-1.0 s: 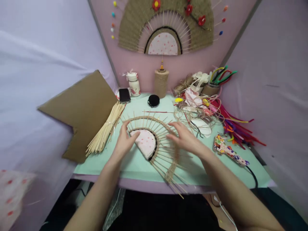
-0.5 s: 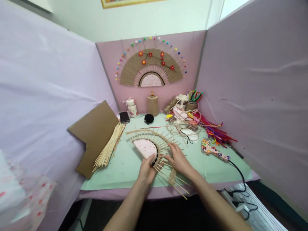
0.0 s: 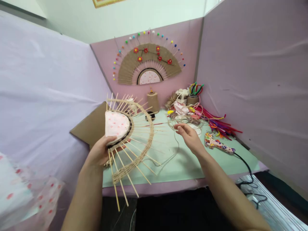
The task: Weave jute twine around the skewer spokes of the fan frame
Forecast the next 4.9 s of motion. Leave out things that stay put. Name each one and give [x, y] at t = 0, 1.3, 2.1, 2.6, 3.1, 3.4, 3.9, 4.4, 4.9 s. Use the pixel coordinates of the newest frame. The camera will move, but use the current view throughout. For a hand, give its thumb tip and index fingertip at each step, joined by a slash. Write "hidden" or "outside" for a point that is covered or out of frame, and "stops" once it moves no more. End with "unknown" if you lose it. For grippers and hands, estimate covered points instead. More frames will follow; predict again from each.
semicircular skewer fan frame: [130, 128] [145, 126] [138, 127] [143, 126] [147, 126] [145, 125] [145, 126] [142, 126] [149, 126]
strand of jute twine: [177, 139] [170, 135] [168, 133] [168, 131] [170, 130] [173, 128] [174, 127] [175, 126] [172, 129]
left hand: [117, 138]/[122, 132] [140, 132]/[145, 127] [133, 132]/[137, 128] [137, 133]/[141, 128] [139, 131]/[145, 127] [136, 130]/[143, 127] [136, 130]/[142, 127] [132, 130]/[140, 127] [139, 131]/[147, 129]
right hand: [179, 126]/[175, 126] [162, 131]/[165, 136] [164, 133]/[167, 135] [165, 131]/[167, 134] [166, 130]/[168, 132] [169, 128]/[173, 132] [171, 127]/[175, 130] [173, 126]/[175, 129] [168, 129]/[171, 133]

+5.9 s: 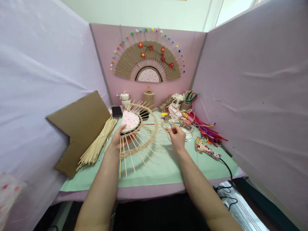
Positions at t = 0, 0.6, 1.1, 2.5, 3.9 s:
semicircular skewer fan frame: [139, 124] [139, 125] [141, 124] [140, 123] [134, 138]
left hand: [127, 126]/[134, 125] [126, 127]/[134, 125] [132, 127]/[140, 125] [131, 128]/[139, 124] [119, 140]/[125, 138]
right hand: [167, 128]/[171, 132] [167, 132]/[167, 133] [165, 128]/[164, 128] [168, 128]/[171, 125] [167, 130]/[170, 128]

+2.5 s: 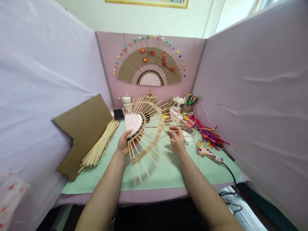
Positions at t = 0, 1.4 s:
semicircular skewer fan frame: [142, 126] [136, 140]
left hand: [133, 131]/[140, 127] [121, 142]/[126, 140]

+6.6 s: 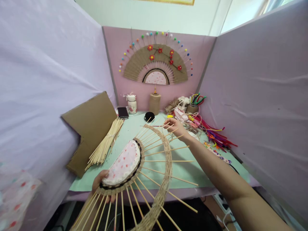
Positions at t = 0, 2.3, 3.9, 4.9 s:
semicircular skewer fan frame: hidden hidden [151, 114] [155, 119]
strand of jute twine: [166, 126] [168, 124] [186, 119] [170, 142]
right hand: [162, 126]/[164, 125] [168, 122]/[170, 119] [186, 112]/[183, 114] [161, 103]/[153, 92]

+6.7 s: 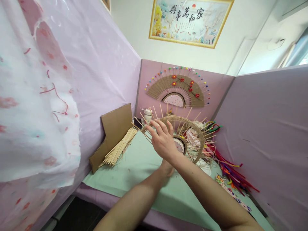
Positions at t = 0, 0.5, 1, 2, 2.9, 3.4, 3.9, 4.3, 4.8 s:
semicircular skewer fan frame: hidden hidden [170, 134] [175, 128] [183, 134] [188, 136] stops
strand of jute twine: [192, 155] [192, 155] [154, 146] [158, 151] [163, 156] [165, 154] [166, 161] stops
right hand: [154, 135]/[146, 127] [151, 138]/[143, 130] [174, 161]/[173, 158] [186, 144]/[186, 143] [190, 148]/[189, 144] [193, 148]/[192, 145] [192, 149]/[194, 144] [192, 150]/[194, 144] [191, 150]/[192, 144]

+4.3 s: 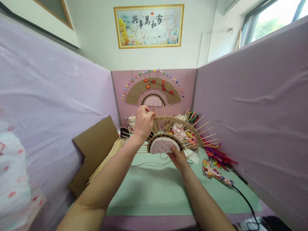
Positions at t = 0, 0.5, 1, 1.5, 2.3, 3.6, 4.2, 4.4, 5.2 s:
left hand: [154, 115]/[156, 116] [153, 118]/[154, 119] [148, 118]/[149, 119] [147, 121]/[148, 121] [144, 121]/[144, 123] [138, 127]/[139, 126] [136, 130]/[137, 130] [136, 131]/[137, 131] [134, 138]/[134, 137]
right hand: [171, 146]/[173, 140] [170, 147]/[171, 141] [171, 147]/[173, 140] [172, 146]/[173, 140] [174, 145]/[175, 139] [175, 145]/[175, 138] [176, 145]/[177, 139] stops

